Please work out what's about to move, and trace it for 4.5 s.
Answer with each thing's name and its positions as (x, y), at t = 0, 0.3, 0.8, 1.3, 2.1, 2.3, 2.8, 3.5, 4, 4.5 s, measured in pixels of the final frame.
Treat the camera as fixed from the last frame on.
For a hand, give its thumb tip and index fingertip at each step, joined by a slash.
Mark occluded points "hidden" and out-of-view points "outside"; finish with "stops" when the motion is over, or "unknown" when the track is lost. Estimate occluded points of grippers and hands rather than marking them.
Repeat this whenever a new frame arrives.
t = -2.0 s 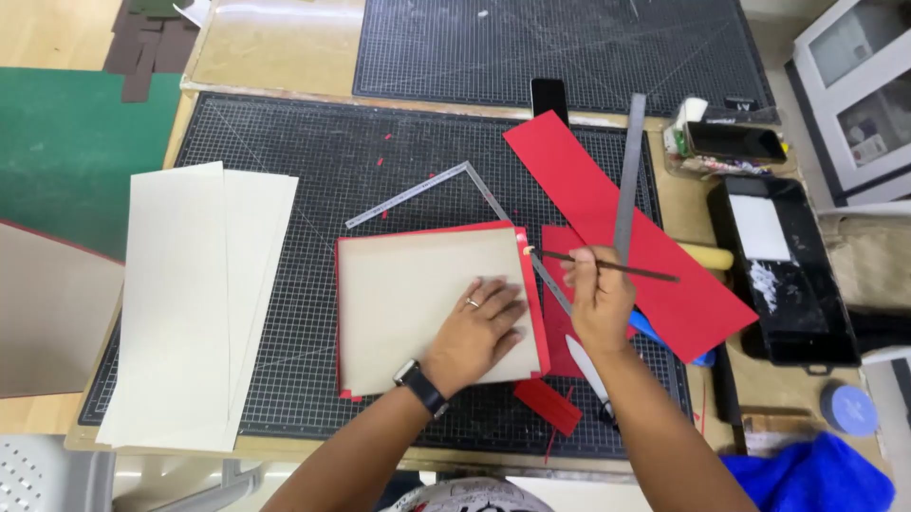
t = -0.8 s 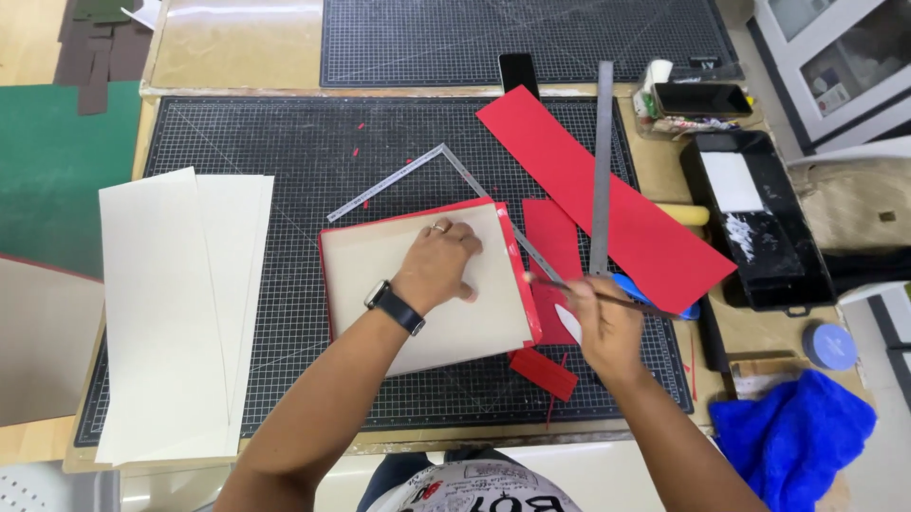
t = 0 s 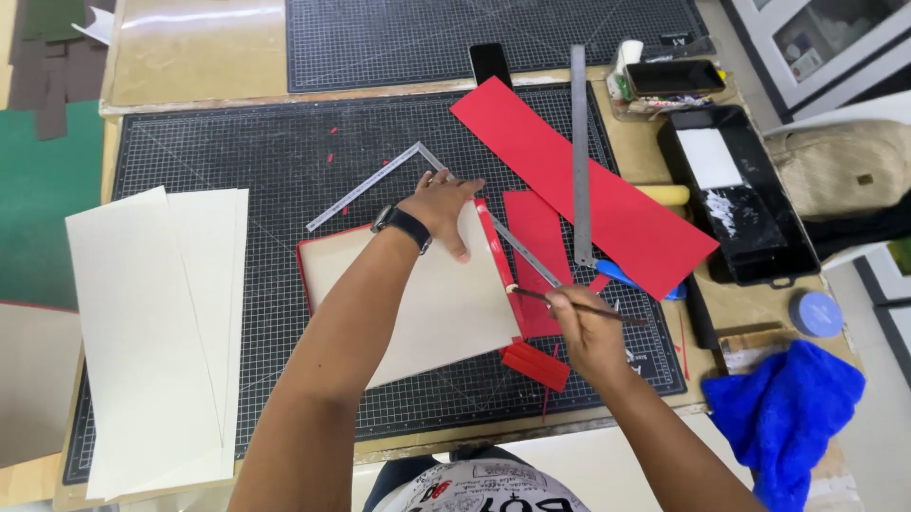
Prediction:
thin brown glue brush: (578, 306) (608, 327) (621, 298) (610, 284) (598, 241) (570, 241) (579, 255) (592, 221) (563, 192) (546, 207)
left hand: (464, 266)/(481, 182) (466, 256)/(484, 183) (462, 238)/(490, 180) (463, 233)/(492, 181) stops
right hand: (551, 294)/(541, 300) (583, 315)/(568, 319) (613, 284)/(593, 304) (600, 270)/(582, 294) (586, 232)/(573, 253) (560, 232)/(554, 256) (551, 249)/(544, 261) (581, 211)/(566, 237) (542, 188)/(532, 202) (522, 198)/(515, 204)

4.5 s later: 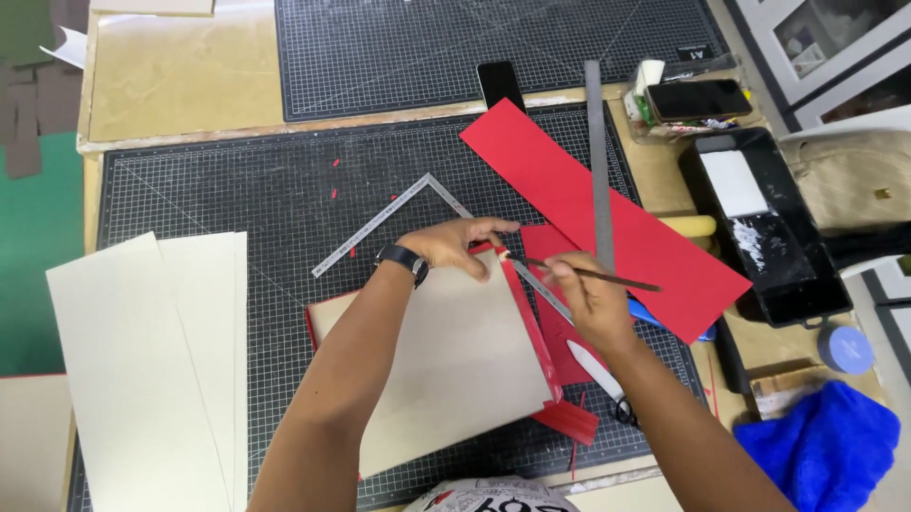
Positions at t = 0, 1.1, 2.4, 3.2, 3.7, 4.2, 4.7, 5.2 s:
thin brown glue brush: (581, 272) (562, 188) (562, 206) (574, 219) (570, 253) (619, 289) (643, 344) (655, 391)
left hand: (486, 280)/(517, 228) (483, 279)/(506, 217) (482, 278)/(508, 215) (483, 276)/(509, 217) (484, 277)/(509, 217) (479, 278)/(514, 221) (476, 272)/(527, 229) (480, 268)/(523, 246)
right hand: (554, 263)/(545, 265) (544, 183)/(537, 210) (545, 201)/(540, 222) (556, 213)/(547, 230) (547, 247)/(541, 264) (605, 280)/(587, 292) (631, 337)/(607, 351) (640, 384)/(612, 388)

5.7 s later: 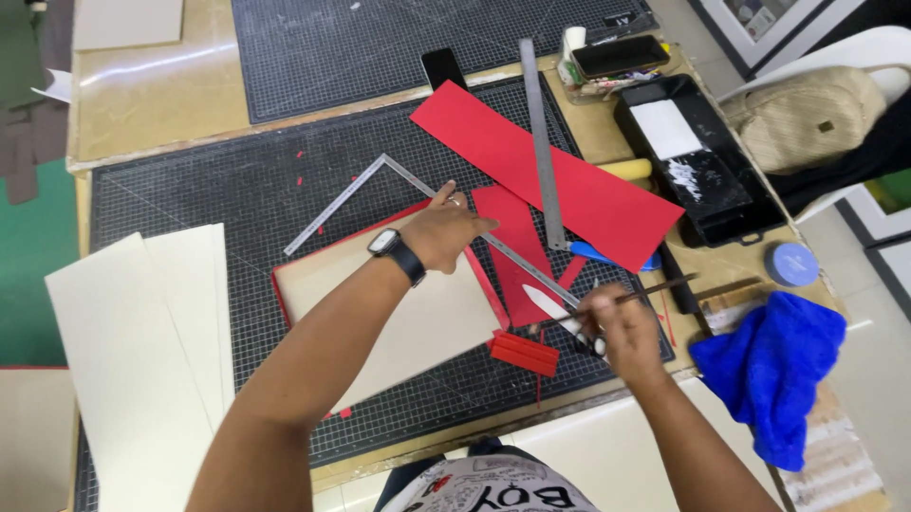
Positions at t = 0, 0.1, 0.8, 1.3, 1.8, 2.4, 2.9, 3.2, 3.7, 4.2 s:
thin brown glue brush: (611, 303) (722, 276) (713, 233) stops
red plastic squeegee: (524, 353) (524, 353) (524, 353) (529, 331) (525, 284) (475, 262) (446, 210) (453, 231) (535, 336) (759, 336)
left hand: (443, 258)/(487, 231) (446, 269)/(493, 239) (429, 313)/(432, 287) (429, 288)/(422, 256) (422, 262)/(420, 251) (423, 269)/(418, 251) (429, 271)/(423, 252) (430, 269)/(426, 252) (407, 270)/(400, 241) (449, 290)/(445, 253)
right hand: (601, 298)/(583, 309) (687, 265)/(653, 270) (605, 342)/(596, 326) (547, 337)/(541, 323) (520, 288)/(519, 271) (481, 273)/(472, 257) (461, 216)/(444, 201) (469, 238)/(450, 225) (549, 338)/(542, 321) (756, 352)/(773, 342)

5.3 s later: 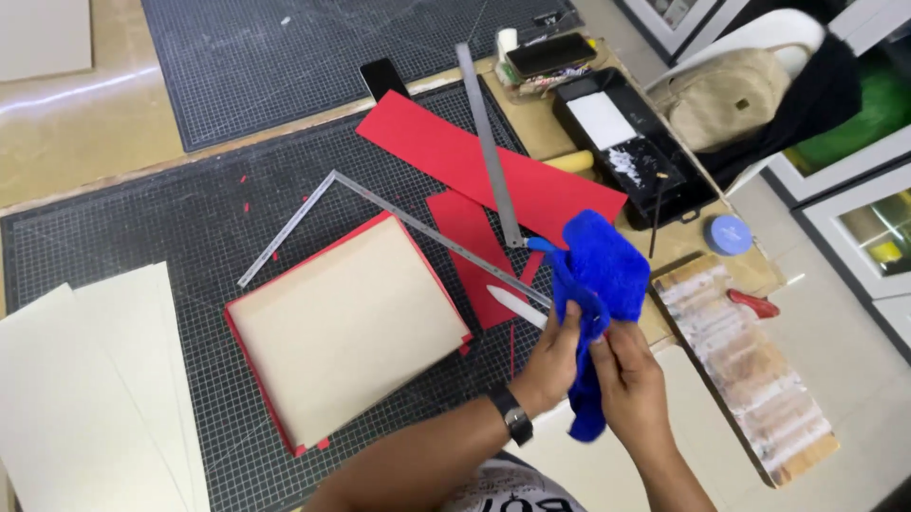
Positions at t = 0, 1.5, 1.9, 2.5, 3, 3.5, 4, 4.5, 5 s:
gray cardboard panel with red paper edges: (349, 330) (342, 321) (345, 324) (359, 356) (369, 357) (360, 358) stops
red plastic squeegee: hidden (418, 245) (516, 351) (514, 264) (470, 267) (442, 297) (450, 278) (368, 251) (343, 240)
blue microfiber cloth: (598, 299) (239, 178) stops
left hand: (571, 302)/(579, 272) (379, 251)/(362, 212) (375, 254)/(355, 211) (378, 315)/(362, 215) (420, 310)/(418, 263) (415, 304)/(413, 269) (388, 282)/(386, 243) (345, 282)/(309, 242) (341, 287)/(313, 241)
right hand: (596, 340)/(587, 331) (431, 248)/(413, 237) (523, 362)/(515, 340) (516, 264)/(516, 253) (493, 277)/(473, 262) (480, 298)/(448, 292) (485, 273)/(452, 272) (387, 249)/(361, 253) (358, 237)/(335, 245)

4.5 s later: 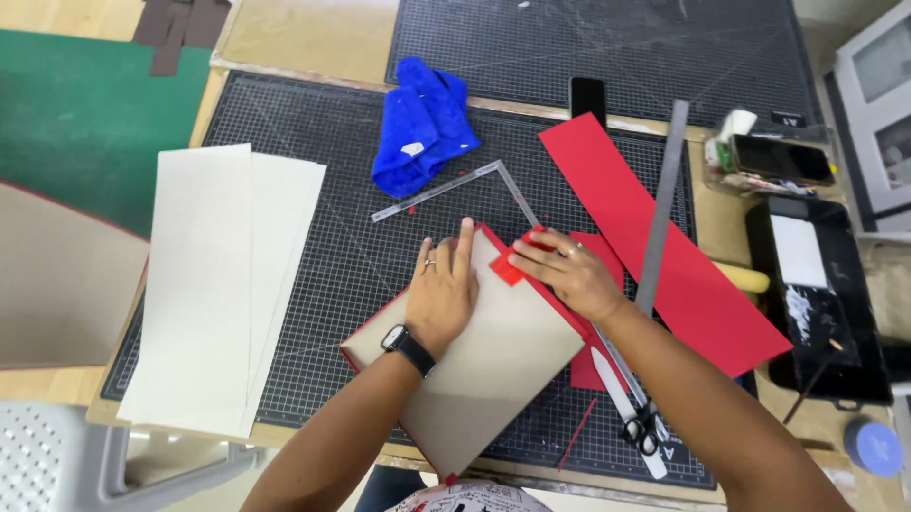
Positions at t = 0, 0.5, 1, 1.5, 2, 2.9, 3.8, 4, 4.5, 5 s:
red plastic squeegee: (517, 259) (496, 235) (495, 236) (583, 359) (524, 243) (594, 325) (509, 225) (536, 261) (502, 220) (593, 327)
left hand: (474, 271)/(467, 222) (467, 273)/(470, 222) (468, 271)/(470, 221) (468, 271)/(474, 220) (474, 267)/(486, 218) stops
right hand: (536, 266)/(509, 257) (511, 240)/(486, 235) (514, 238)/(488, 239) (634, 355)/(581, 346) (528, 252)/(518, 230) (603, 329)/(588, 313) (513, 230)/(505, 212) (542, 266)/(532, 250) (506, 224)/(498, 210) (601, 330)/(590, 317)

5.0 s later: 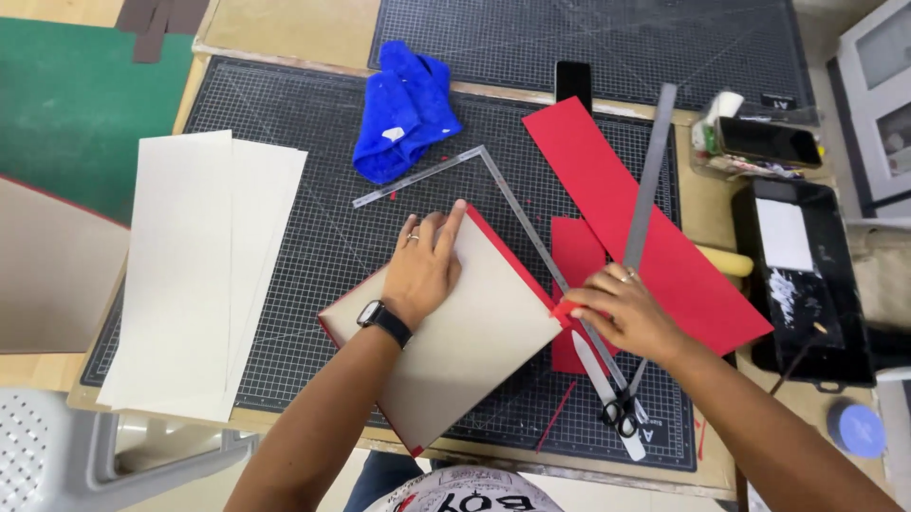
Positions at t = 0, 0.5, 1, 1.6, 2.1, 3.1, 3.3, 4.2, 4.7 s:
gray cardboard panel with red paper edges: (440, 326) (442, 329) (440, 327) (439, 326) (437, 326) (442, 326) (444, 323) (428, 318) (398, 312)
red plastic squeegee: (568, 309) (589, 333) (603, 324) (574, 318) (570, 329) (575, 339) (538, 409) (499, 271) (550, 205)
left hand: (452, 253)/(461, 202) (451, 254)/(461, 205) (452, 253)/(461, 203) (453, 254)/(462, 202) (451, 253)/(459, 202) (451, 254)/(457, 196) (419, 263)/(398, 207) (389, 407)/(353, 327) (458, 393)/(459, 337)
right hand: (575, 311)/(565, 299) (590, 335)/(585, 332) (597, 335)/(606, 328) (585, 324)/(576, 307) (579, 332)/(569, 322) (575, 352)/(570, 332) (537, 406)/(536, 375) (489, 265)/(485, 247) (550, 194)/(552, 180)

